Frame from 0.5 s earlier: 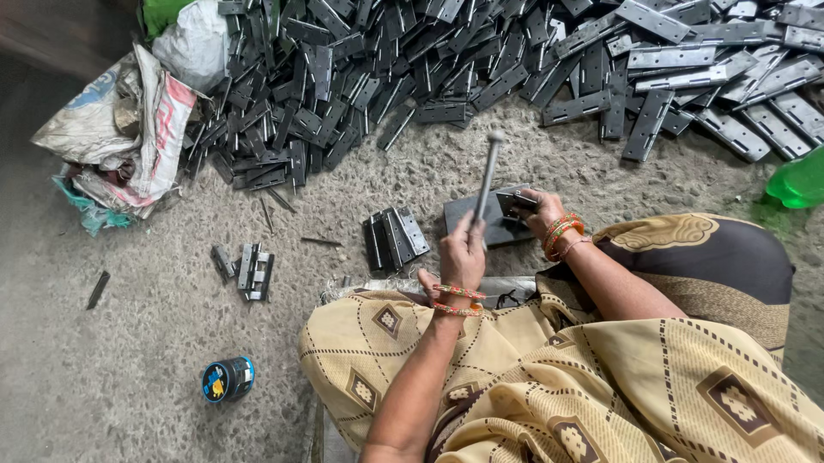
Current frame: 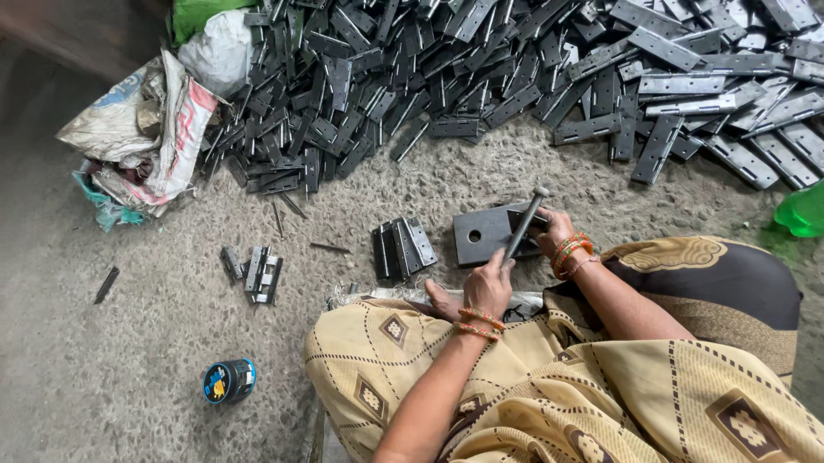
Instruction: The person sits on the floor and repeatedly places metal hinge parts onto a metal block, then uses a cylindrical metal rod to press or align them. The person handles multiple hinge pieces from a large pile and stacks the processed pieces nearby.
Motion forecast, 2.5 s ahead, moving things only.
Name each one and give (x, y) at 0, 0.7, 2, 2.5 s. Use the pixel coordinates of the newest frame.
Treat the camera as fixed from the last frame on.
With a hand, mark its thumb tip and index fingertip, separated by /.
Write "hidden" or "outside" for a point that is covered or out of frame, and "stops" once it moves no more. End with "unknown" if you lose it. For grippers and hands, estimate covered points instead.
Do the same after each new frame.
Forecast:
cylindrical metal rod: (521, 229) (500, 229) (449, 254) (449, 254)
dark metal hinge: (533, 224) (527, 223) (522, 250) (538, 250)
left hand: (512, 257)/(507, 246) (493, 254)/(490, 246) (526, 269)/(518, 266) (526, 279)/(515, 272)
right hand: (528, 226)/(521, 211) (521, 227)/(522, 212) (506, 243)/(513, 247) (531, 255)/(534, 262)

